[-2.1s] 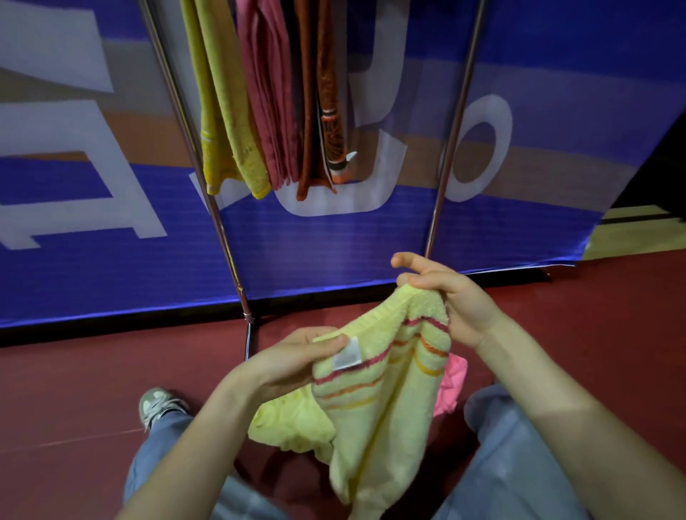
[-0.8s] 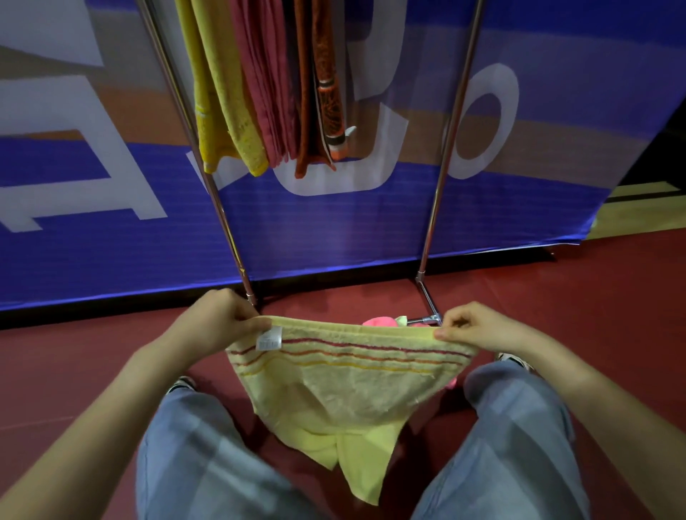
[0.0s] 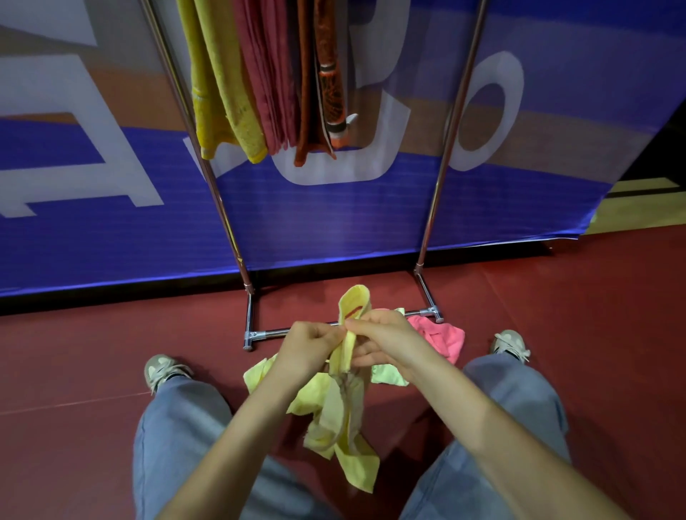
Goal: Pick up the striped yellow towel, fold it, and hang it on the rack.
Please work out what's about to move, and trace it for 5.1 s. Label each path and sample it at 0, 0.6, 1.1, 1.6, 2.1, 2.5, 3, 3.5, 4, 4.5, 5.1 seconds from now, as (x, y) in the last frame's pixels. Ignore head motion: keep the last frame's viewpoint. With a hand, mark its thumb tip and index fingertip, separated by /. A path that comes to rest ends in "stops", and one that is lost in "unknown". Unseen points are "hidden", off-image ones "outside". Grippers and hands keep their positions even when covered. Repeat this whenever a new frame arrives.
striped yellow towel: (345, 391) (343, 398) (337, 401) (336, 393) (361, 380) (367, 382) (366, 346) (369, 319) (360, 370) (342, 402) (351, 388)
left hand: (343, 323)/(349, 345) (342, 356)/(334, 371) (341, 348)/(342, 354) (314, 341)/(295, 356) (310, 332)/(313, 331) (308, 316)/(322, 307) (303, 262)/(314, 260) (296, 246)/(307, 245) (336, 308)/(348, 302) (362, 343)/(357, 317) (341, 321)/(350, 315)
right hand: (341, 323)/(343, 332) (343, 336)/(340, 356) (372, 352)/(341, 334) (387, 347)/(396, 350) (413, 287)/(410, 277) (411, 310)/(415, 304) (424, 264)/(449, 261) (433, 226)/(460, 230) (380, 299)/(399, 303) (383, 306)/(352, 331) (369, 325)/(380, 321)

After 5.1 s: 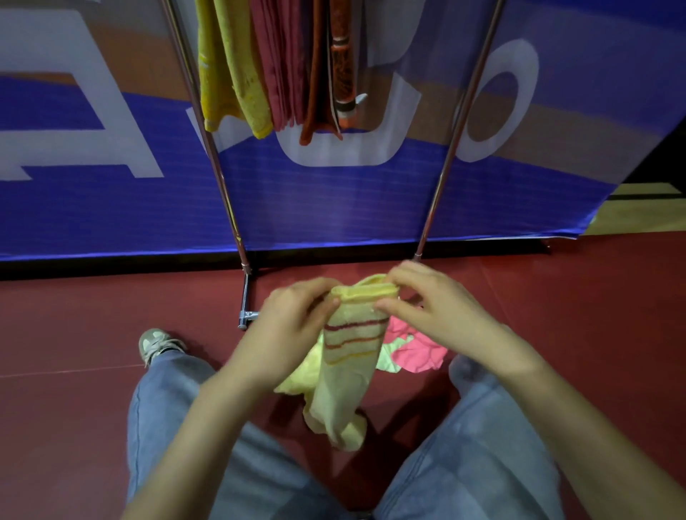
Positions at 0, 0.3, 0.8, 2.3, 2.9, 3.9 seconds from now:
striped yellow towel: (347, 365) (372, 228) (366, 318) (337, 324) (365, 387) (348, 371)
left hand: (342, 299)/(351, 294) (324, 90)/(349, 70) (336, 215)/(347, 217) (305, 206)/(281, 212) (385, 288)/(375, 328) (334, 329)/(320, 357)
right hand: (369, 304)/(380, 302) (405, 107)/(443, 60) (394, 227)/(412, 170) (369, 353)/(362, 351) (363, 340)/(354, 345) (409, 346)/(382, 355)

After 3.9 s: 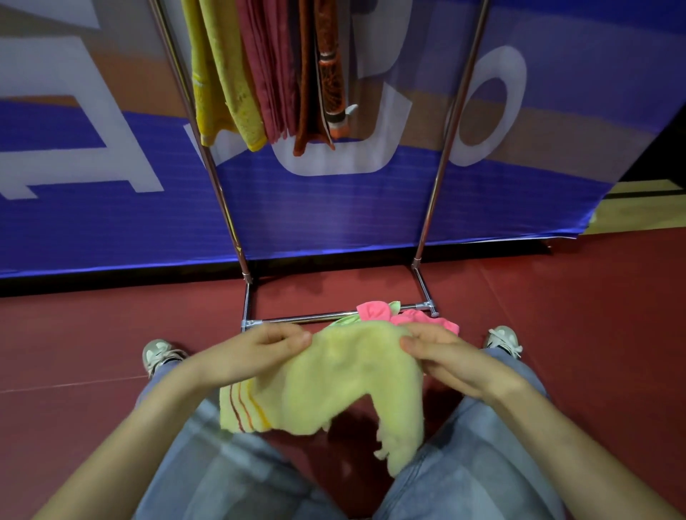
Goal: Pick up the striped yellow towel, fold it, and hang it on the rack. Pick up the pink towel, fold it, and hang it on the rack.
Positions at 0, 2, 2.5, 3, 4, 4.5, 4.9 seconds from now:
striped yellow towel: (338, 375) hidden hidden (360, 68) stops
bright pink towel: (418, 318) (418, 318) (418, 318) (418, 318) (418, 318) (418, 318) (403, 334)

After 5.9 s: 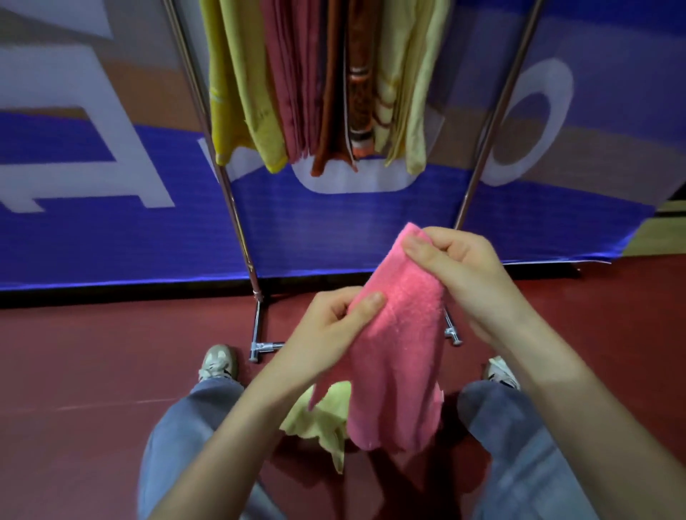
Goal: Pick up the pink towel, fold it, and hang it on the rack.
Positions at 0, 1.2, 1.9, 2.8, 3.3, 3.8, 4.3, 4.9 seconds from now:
bright pink towel: (397, 348) (398, 409) (366, 473) (362, 467) (366, 442) (366, 454) (371, 444) (389, 361)
left hand: (386, 292)/(377, 324) (331, 371)/(343, 388) (351, 397)/(361, 406) (339, 420)/(352, 432) (325, 397)/(329, 404) (340, 412)/(340, 416) (326, 408)/(320, 405) (314, 309)/(343, 304)
right hand: (392, 236)/(393, 265) (460, 331)/(453, 339) (356, 425)/(335, 407) (376, 476)/(386, 465) (417, 420)/(432, 413) (475, 469)/(449, 471) (453, 421)/(459, 414) (526, 298)/(541, 301)

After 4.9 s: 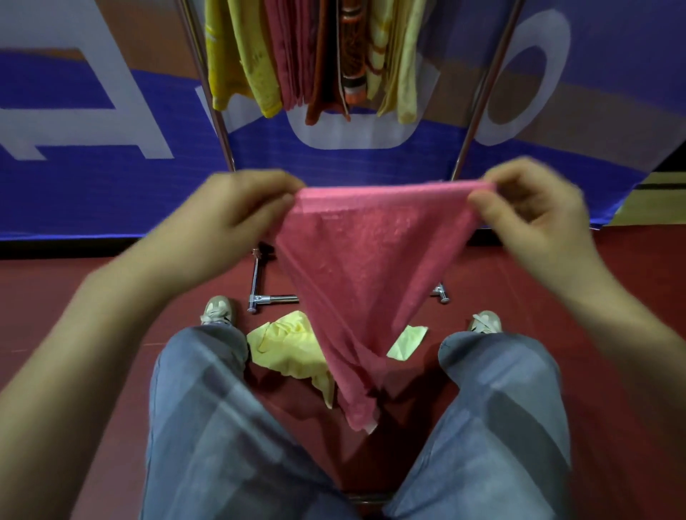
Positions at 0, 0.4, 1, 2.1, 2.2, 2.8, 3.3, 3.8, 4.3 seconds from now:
bright pink towel: (364, 273) (358, 250) (350, 297) (337, 375) (338, 384) (361, 219) (372, 202) (349, 312) (347, 309)
left hand: (295, 199)/(321, 204) (277, 142)/(288, 143) (285, 211)/(305, 220) (344, 330)/(355, 327) (337, 343)/(353, 339) unknown
right hand: (464, 194)/(473, 194) (467, 122)/(464, 133) (427, 205)/(450, 226) (369, 301)/(348, 312) (355, 336)/(351, 338) (391, 92)/(408, 66) (396, 77)/(410, 38) (362, 234)/(362, 211) (348, 282)/(345, 254)

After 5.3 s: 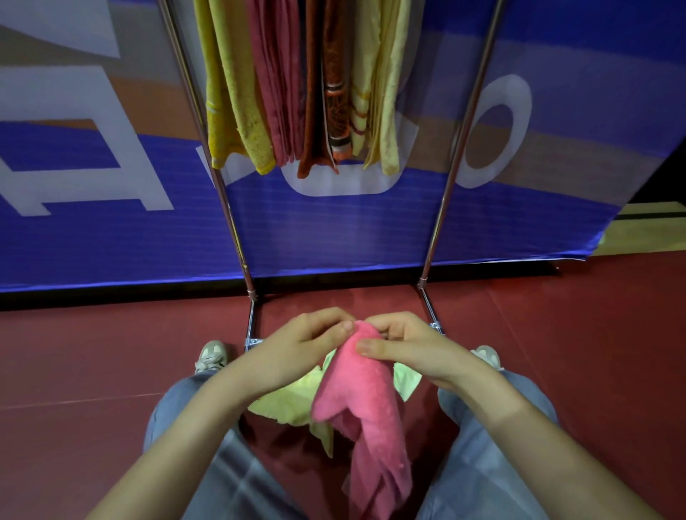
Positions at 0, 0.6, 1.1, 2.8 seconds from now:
bright pink towel: (367, 407) (323, 370) (393, 359) hidden
left hand: (360, 326)/(366, 338) (310, 306)/(301, 320) (382, 241)/(398, 260) unknown
right hand: (352, 347)/(342, 345) (365, 367)/(351, 377) (379, 240)/(354, 266) unknown

